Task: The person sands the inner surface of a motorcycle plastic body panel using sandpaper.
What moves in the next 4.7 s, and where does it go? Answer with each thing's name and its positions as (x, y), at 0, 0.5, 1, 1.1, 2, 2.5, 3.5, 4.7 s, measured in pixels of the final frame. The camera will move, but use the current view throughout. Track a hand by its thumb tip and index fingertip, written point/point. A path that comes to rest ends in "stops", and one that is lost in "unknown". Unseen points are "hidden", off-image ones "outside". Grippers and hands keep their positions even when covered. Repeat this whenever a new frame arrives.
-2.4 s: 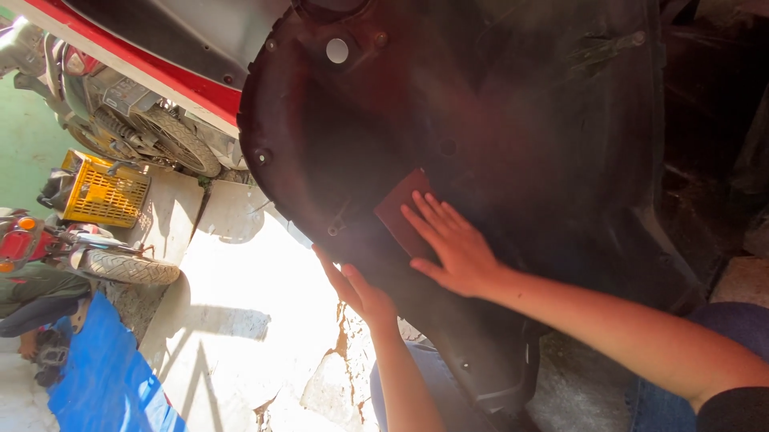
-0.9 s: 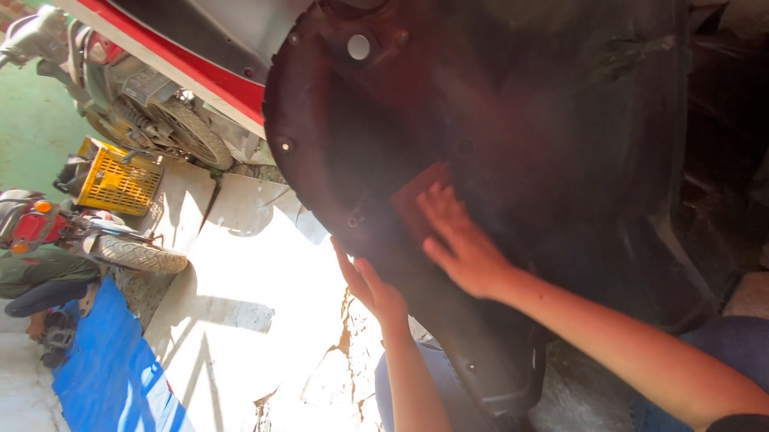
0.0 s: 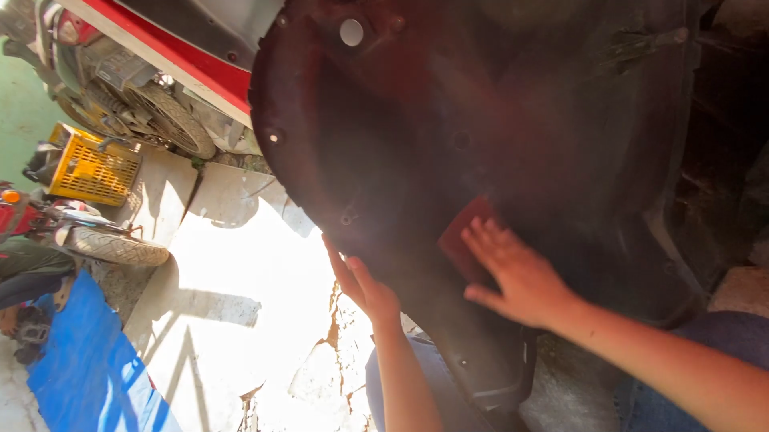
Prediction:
reddish-brown sandpaper: (472, 239) (445, 253) (463, 220) (481, 198) (472, 214) (438, 283) (448, 278) (408, 270)
left hand: (350, 259)/(327, 233) (348, 257)/(323, 233) (348, 258)/(323, 233) (350, 259)/(324, 233) (350, 257)/(323, 232) (349, 256)/(323, 231) (359, 260)/(346, 229) (355, 252)/(376, 232)
right hand: (468, 281)/(477, 219) (452, 302)/(451, 231) (459, 278)/(461, 219) (469, 245)/(481, 190) (465, 256)/(470, 214) (456, 299)/(446, 267) (460, 295)/(455, 259) (410, 279)/(417, 239)

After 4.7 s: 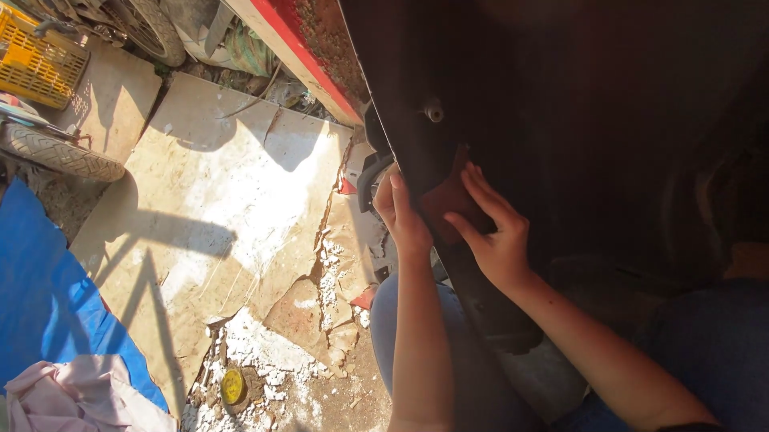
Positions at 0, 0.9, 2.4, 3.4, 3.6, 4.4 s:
reddish-brown sandpaper: (449, 202) (457, 203) (448, 146) (461, 151) (486, 206) (469, 179)
black plastic motorcycle body panel: (559, 78) (556, 95) (568, 148) (571, 139) (574, 141) (585, 145)
left hand: (391, 177)/(412, 160) (392, 181)/(414, 161) (396, 171)/(407, 144) (384, 180)/(390, 153) (387, 178)/(409, 160) (393, 178)/(415, 169)
right hand: (448, 212)/(466, 168) (456, 216)/(473, 173) (447, 187)/(475, 133) (457, 195)/(487, 140) (476, 226)/(503, 180) (459, 210)/(487, 159)

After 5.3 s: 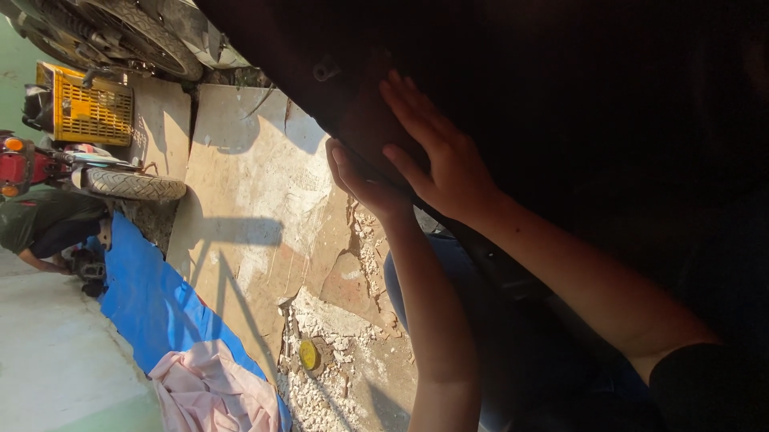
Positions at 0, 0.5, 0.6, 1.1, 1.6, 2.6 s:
reddish-brown sandpaper: (373, 114) (389, 121) (430, 160) (447, 167) (433, 158) (435, 161)
left hand: (333, 156)/(354, 136) (334, 159)/(349, 128) (337, 163)/(343, 131) (336, 163)/(336, 129) stops
right hand: (392, 157)/(395, 97) (407, 158)/(408, 99) (433, 185)/(435, 133) (445, 195)/(450, 142) (432, 185)/(437, 130) (439, 191)/(445, 138)

